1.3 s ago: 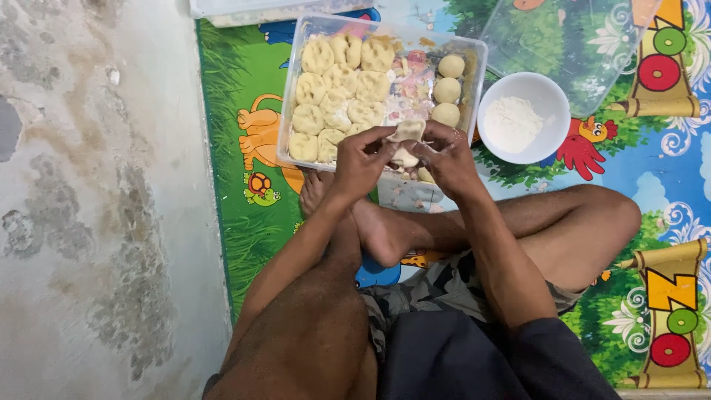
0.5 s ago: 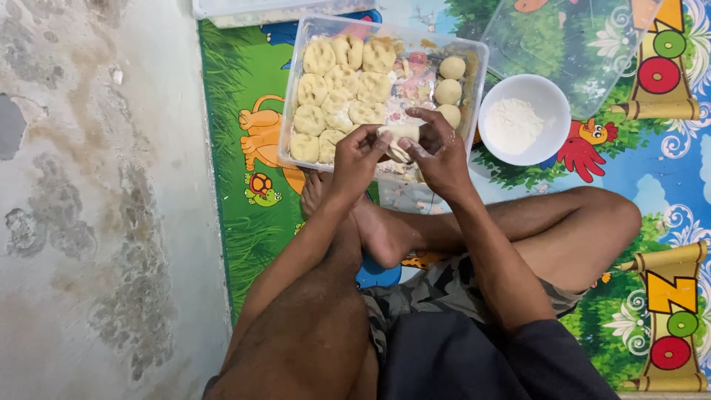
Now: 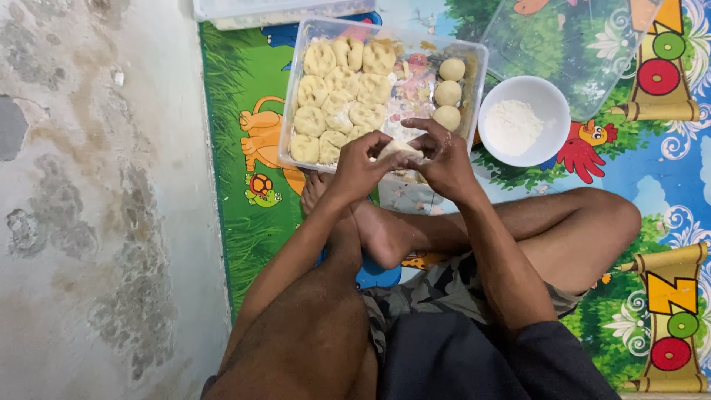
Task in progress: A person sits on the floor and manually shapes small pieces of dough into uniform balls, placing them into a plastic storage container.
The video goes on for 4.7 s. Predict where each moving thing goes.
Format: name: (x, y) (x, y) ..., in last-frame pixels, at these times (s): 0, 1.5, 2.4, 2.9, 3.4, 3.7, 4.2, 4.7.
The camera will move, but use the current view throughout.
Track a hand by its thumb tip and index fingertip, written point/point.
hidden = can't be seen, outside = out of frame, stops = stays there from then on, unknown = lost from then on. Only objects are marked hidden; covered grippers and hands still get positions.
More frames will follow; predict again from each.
flattened piece of pale dough: (400, 150) (394, 139) (403, 144) (407, 144) (409, 147) (406, 145) (399, 135) (392, 141)
left hand: (401, 153)/(395, 147) (387, 141)/(388, 129) (402, 154)/(398, 143) (392, 142)/(396, 135) (392, 143)/(398, 134) (397, 142)/(398, 132) (388, 145)/(386, 128) (395, 147)/(390, 135)
right hand: (398, 163)/(405, 123) (398, 144)/(405, 121) (411, 138)/(415, 120) (410, 143)/(412, 129) (405, 139)/(409, 130) (419, 128)/(410, 124) (397, 147)/(416, 105) (401, 145)/(407, 121)

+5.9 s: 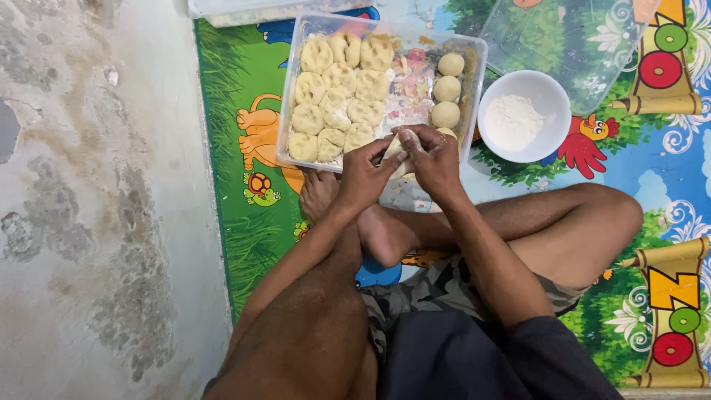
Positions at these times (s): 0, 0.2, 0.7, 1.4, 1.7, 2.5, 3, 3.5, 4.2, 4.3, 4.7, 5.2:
flattened piece of pale dough: (399, 151) (405, 151) (402, 150) (411, 152) (404, 149) (397, 134) (399, 134) (401, 139) (398, 139) (398, 142) (395, 137) (406, 150)
left hand: (399, 157)/(399, 142) (401, 152)/(401, 142) (396, 144)/(402, 145) (404, 149)/(407, 151) (395, 147)/(399, 140) (385, 134)/(381, 126) (394, 143)/(384, 126) (401, 158)/(393, 127) (403, 147)/(394, 131) (403, 153)/(395, 137) (396, 143)/(389, 130) (403, 153)/(402, 142)
right hand: (406, 133)/(399, 131) (407, 123)/(389, 131) (399, 149)/(393, 132) (425, 118)/(407, 136) (404, 140)/(408, 132) (392, 152)/(394, 143) (404, 141)/(413, 125) (408, 132)/(411, 131) (408, 133)/(409, 133) (407, 133)/(408, 137) (399, 140)/(412, 117) (407, 140)/(415, 120)

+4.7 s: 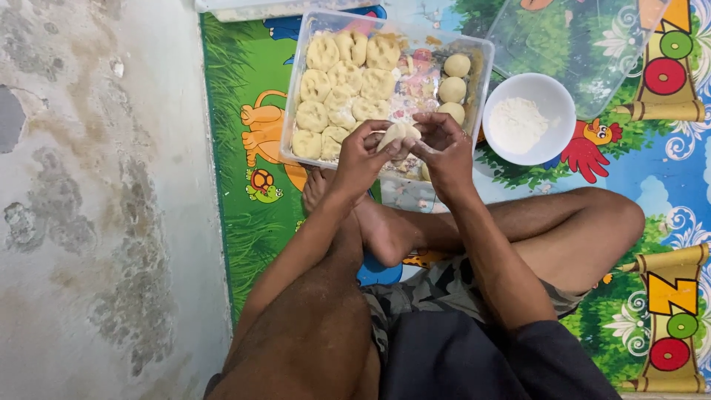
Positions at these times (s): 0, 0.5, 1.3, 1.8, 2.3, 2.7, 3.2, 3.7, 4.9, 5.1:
flattened piece of pale dough: (399, 136) (409, 149) (406, 145) (398, 138) (400, 138) (398, 139) (398, 138) (410, 142) (406, 142) (403, 139)
left hand: (400, 141)/(393, 128) (407, 152)/(406, 141) (385, 134)/(397, 135) (403, 140)/(394, 128) (400, 143)/(397, 128) (394, 141)/(388, 126) (392, 137)/(392, 125) (399, 138)/(403, 122) (389, 136)/(394, 128) (403, 141)/(398, 122)
right hand: (403, 139)/(417, 116) (411, 139)/(419, 119) (406, 137)/(424, 105) (399, 148)/(417, 119) (403, 138)/(413, 126) (415, 132)/(428, 111) (413, 134)/(430, 106) (415, 135)/(431, 108) (418, 133)/(416, 127) (418, 131)/(414, 126)

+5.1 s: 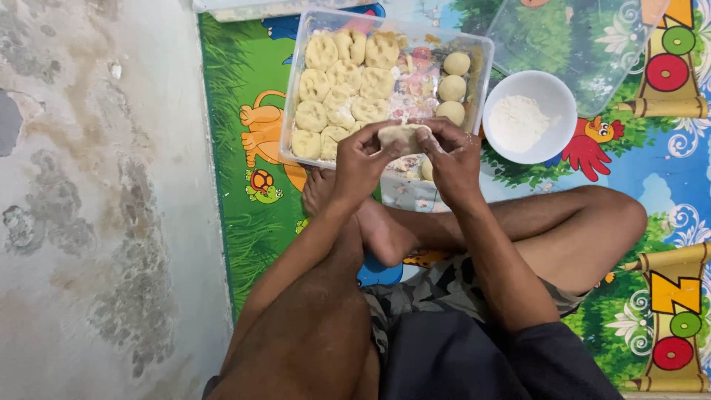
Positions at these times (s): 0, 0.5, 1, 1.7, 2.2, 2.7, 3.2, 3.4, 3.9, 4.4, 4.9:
left hand: (403, 141)/(398, 122) (396, 137)/(391, 122) (397, 140)/(390, 125) (404, 145)/(393, 125) (408, 152)/(404, 134) (410, 152)/(406, 134) (407, 147)/(408, 137) (398, 138)/(397, 127) (404, 145)/(396, 128) stops
right hand: (418, 131)/(414, 126) (406, 131)/(413, 114) (425, 123)/(417, 136) (410, 138)/(443, 101) (408, 141)/(419, 133) (412, 136)/(415, 127) (421, 127)/(419, 132) (409, 140)/(418, 131) (410, 138)/(416, 132) (414, 132)/(416, 122) (409, 133)/(418, 118)

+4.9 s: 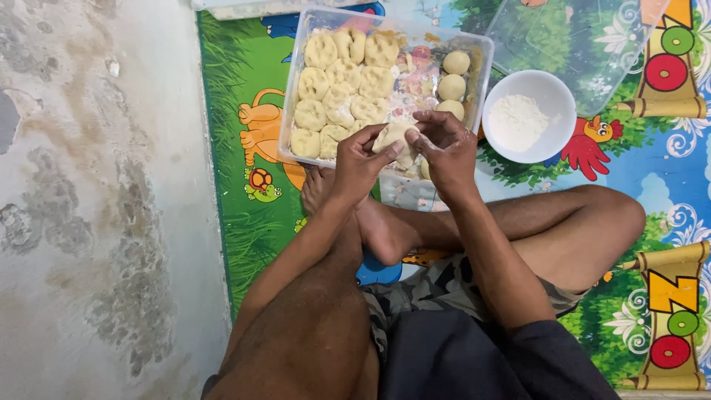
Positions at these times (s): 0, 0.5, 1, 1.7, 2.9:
right hand: (407, 131)/(417, 116) (411, 129)/(413, 128) (402, 133)/(414, 118) (398, 151)/(408, 128) (402, 147)/(412, 128)

